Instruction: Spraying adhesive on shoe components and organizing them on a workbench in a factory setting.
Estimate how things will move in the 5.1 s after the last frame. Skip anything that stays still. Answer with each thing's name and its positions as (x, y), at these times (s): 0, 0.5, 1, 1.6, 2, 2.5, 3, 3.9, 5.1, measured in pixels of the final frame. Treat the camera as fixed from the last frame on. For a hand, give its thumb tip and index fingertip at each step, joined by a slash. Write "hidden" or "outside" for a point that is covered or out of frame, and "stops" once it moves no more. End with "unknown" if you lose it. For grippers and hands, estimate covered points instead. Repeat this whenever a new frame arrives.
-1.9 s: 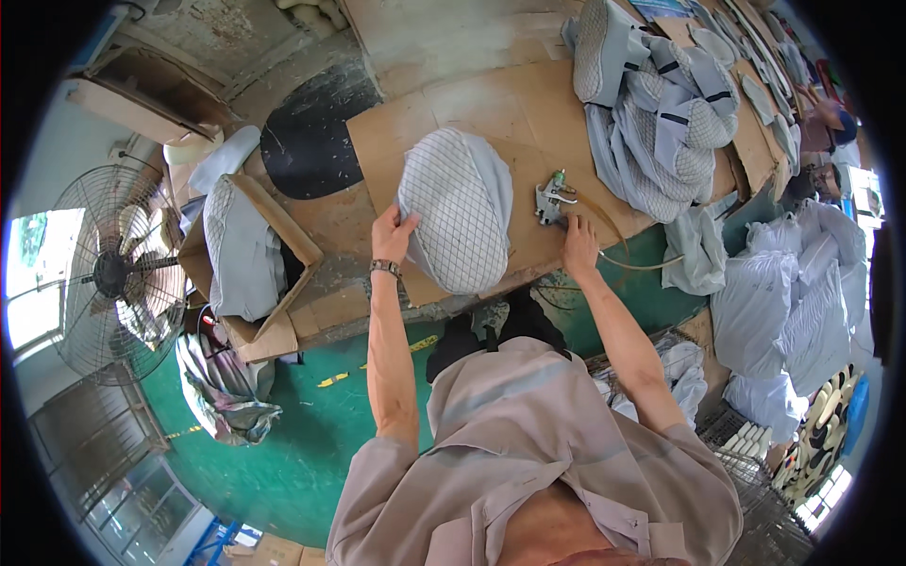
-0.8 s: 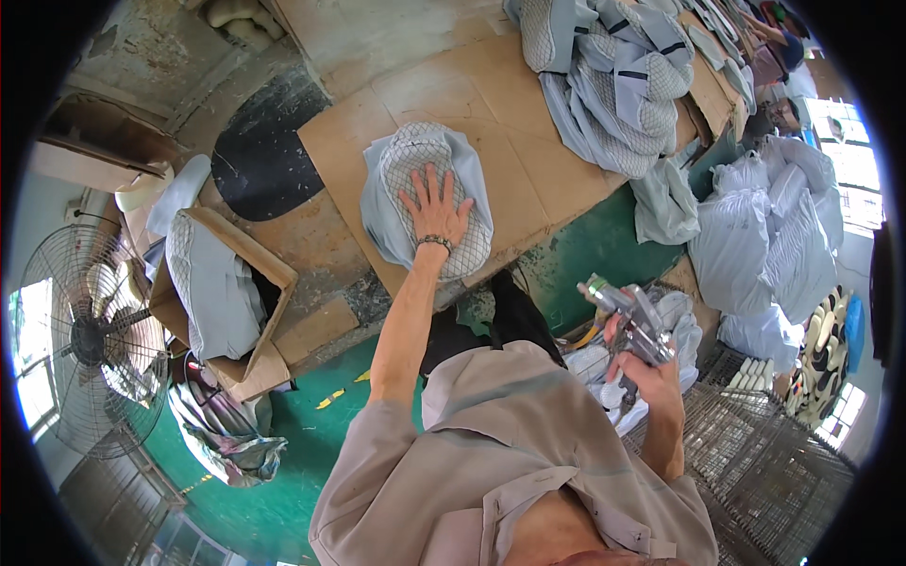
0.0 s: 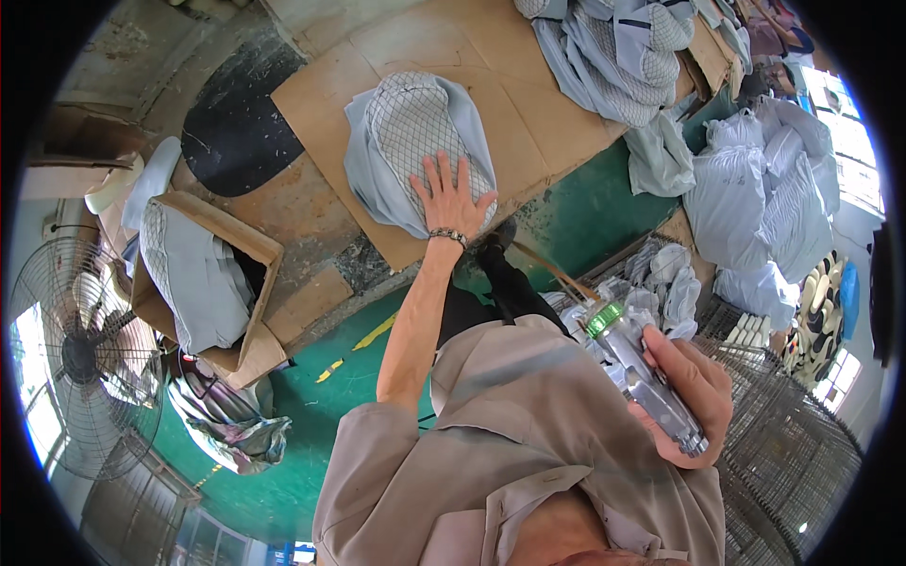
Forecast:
metal spray gun with green nozzle: (644, 375) (662, 363) (679, 361) (693, 372) (695, 380) (703, 376) (716, 383) (682, 362) (660, 364)
gray quilted fabric cover: (420, 153) (420, 153) (420, 153) (420, 153) (420, 153) (420, 153) (422, 154) (506, 110) hidden
left hand: (491, 194)/(461, 159) (468, 253)/(454, 221) (455, 259)/(443, 232) (441, 276)/(431, 263) (430, 315)/(425, 311) (425, 249)/(424, 245) (431, 227)/(427, 228) (508, 82)/(513, 65) (446, 218)/(426, 192)
right hand: (629, 405)/(650, 327) (640, 385)/(662, 320) (666, 380)/(681, 324) (681, 391)/(693, 345) (687, 395)/(695, 355) (695, 385)/(706, 348) (708, 395)/(723, 352) (669, 377)/(692, 339) (651, 386)/(668, 331)

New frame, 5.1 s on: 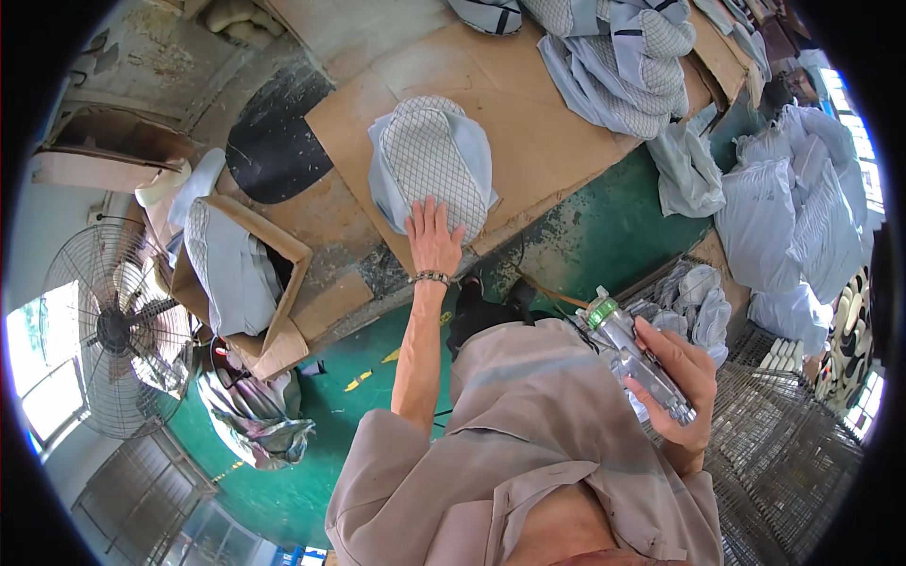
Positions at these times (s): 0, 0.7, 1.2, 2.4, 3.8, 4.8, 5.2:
metal spray gun with green nozzle: (637, 357) (653, 362) (664, 375) (678, 406) (684, 385) (645, 357) (642, 333)
gray quilted fabric cover: (432, 167) (432, 167) (432, 167) (432, 167) (448, 161) (573, 91) (573, 91)
left hand: (460, 229)/(442, 205) (453, 253)/(445, 240) (439, 323)/(438, 323) (456, 336)/(458, 340) (456, 200)/(451, 200) (416, 190)/(392, 191) (433, 202)/(424, 205)
right hand: (629, 382)/(642, 320) (645, 376)/(661, 319) (656, 399)/(666, 342) (676, 418)/(683, 376) (675, 401)/(693, 360) (644, 384)/(652, 324) (634, 353)/(646, 293)

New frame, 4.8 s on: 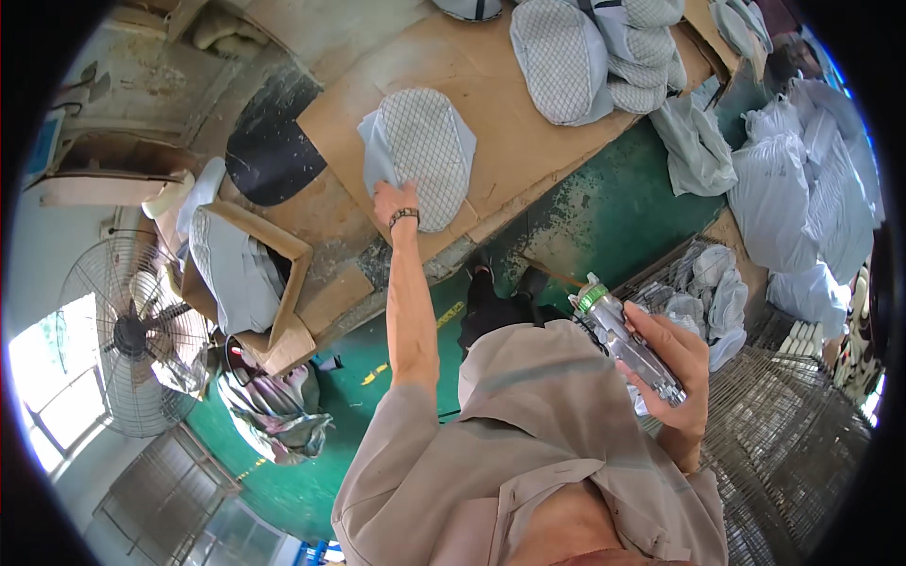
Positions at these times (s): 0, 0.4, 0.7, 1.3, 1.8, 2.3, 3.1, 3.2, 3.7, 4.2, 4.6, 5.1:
metal spray gun with green nozzle: (628, 341) (620, 315) (620, 305) (613, 307) (611, 320) (647, 331) (674, 353) (671, 366) (694, 368) (684, 365) (680, 344) (666, 281)
gray quilted fabric cover: (420, 157) (437, 157) (442, 153) (449, 162) (439, 165) (439, 165) (439, 165) (439, 165) (439, 165) (439, 166) (438, 163) (427, 167)
left hand: (409, 184)/(386, 187) (428, 194)/(419, 198) (411, 134)/(370, 128) (451, 132)/(422, 113) (503, 204)/(487, 171) (499, 217)/(486, 192) (452, 325)/(454, 326) (449, 317)/(450, 318) (440, 256)/(440, 252) (451, 218)/(447, 228) (439, 207)/(436, 219) (386, 154)/(379, 162)
right hand: (630, 371)/(633, 305) (613, 337)/(620, 270) (611, 327)/(621, 262) (602, 335)/(614, 271) (622, 361)/(611, 272) (632, 359)/(650, 288) (665, 374)/(675, 320) (670, 380)/(675, 327) (684, 386)/(692, 338) (675, 379)/(690, 326) (667, 362)/(683, 308) (662, 303)/(663, 248)

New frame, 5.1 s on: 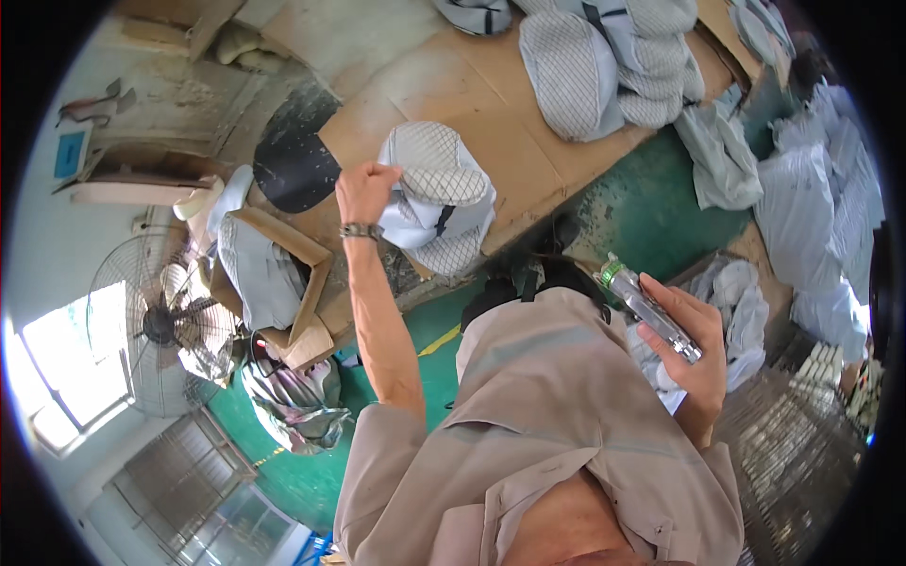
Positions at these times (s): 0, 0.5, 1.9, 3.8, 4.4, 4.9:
metal spray gun with green nozzle: (650, 310) (672, 285) (649, 244) (557, 262) (497, 305) (538, 335)
gray quilted fabric cover: (436, 181) (416, 94) outside outside hidden hidden
gray quilted fabric cover: (450, 252) (450, 252) (450, 150) (451, 160) stops
left hand: (395, 170)/(389, 177) (364, 50)/(372, 56) (398, 125)/(395, 117) (495, 189)/(472, 166) (496, 187)/(475, 167) (466, 260)/(465, 262)
right hand: (646, 330)/(648, 276) (664, 304)/(672, 253) (644, 270)/(645, 213) (561, 309)/(554, 216) (505, 326)/(494, 251) (534, 358)/(544, 282)

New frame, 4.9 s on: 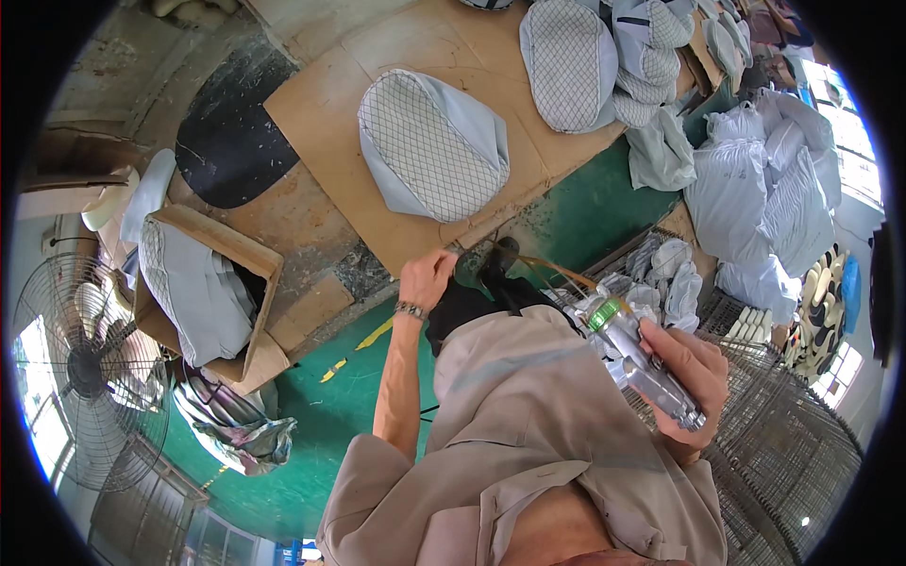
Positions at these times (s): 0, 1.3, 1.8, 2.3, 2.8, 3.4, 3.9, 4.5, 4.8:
metal spray gun with green nozzle: (644, 362) (691, 368) (707, 359) (708, 377) (696, 374) (730, 313) (712, 309) (706, 298) (706, 289)
gray quilted fabric cover: (432, 144) (432, 144) (432, 144) (429, 146) (430, 147) (461, 141) (472, 56) (528, 6) (567, 132)
left hand: (450, 257)/(446, 259) (436, 310)/(437, 312) (414, 228)/(418, 232) (424, 211)/(424, 219) (433, 218)/(432, 222) (417, 194)/(417, 195) (388, 98)/(388, 108) outside outside
right hand: (635, 382)/(652, 315) (687, 378)/(693, 338) (698, 379)/(706, 336) (700, 394)/(712, 348) (686, 393)/(697, 341) (721, 335)/(738, 286) (703, 328)/(719, 287) (695, 312)/(710, 273) (695, 302)/(711, 264)

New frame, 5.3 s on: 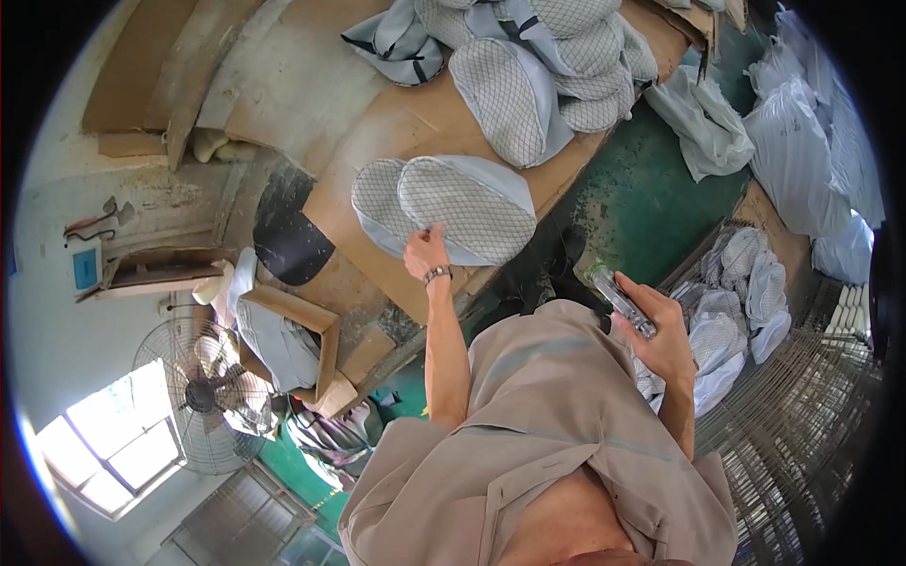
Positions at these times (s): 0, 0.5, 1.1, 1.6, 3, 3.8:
metal spray gun with green nozzle: (620, 299) (608, 290) (621, 278) (643, 286) (575, 276) (544, 279)
gray quilted fabric cover: (467, 209) (400, 206) (376, 74) (503, 11) (461, 53) (461, 53)
gray quilted fabric cover: (378, 202) (378, 202) (378, 202) (378, 202) (306, 248) (401, 229)
left hand: (436, 226)/(427, 235) (366, 220)/(362, 226) (312, 80)/(310, 85) (452, 32)/(458, 31) (334, 263)/(331, 281) (444, 257)/(428, 259)
right hand: (618, 320)/(620, 275) (609, 311)/(608, 265) (621, 296)/(624, 254) (639, 302)/(649, 265) (576, 293)/(569, 254) (549, 299)/(534, 257)

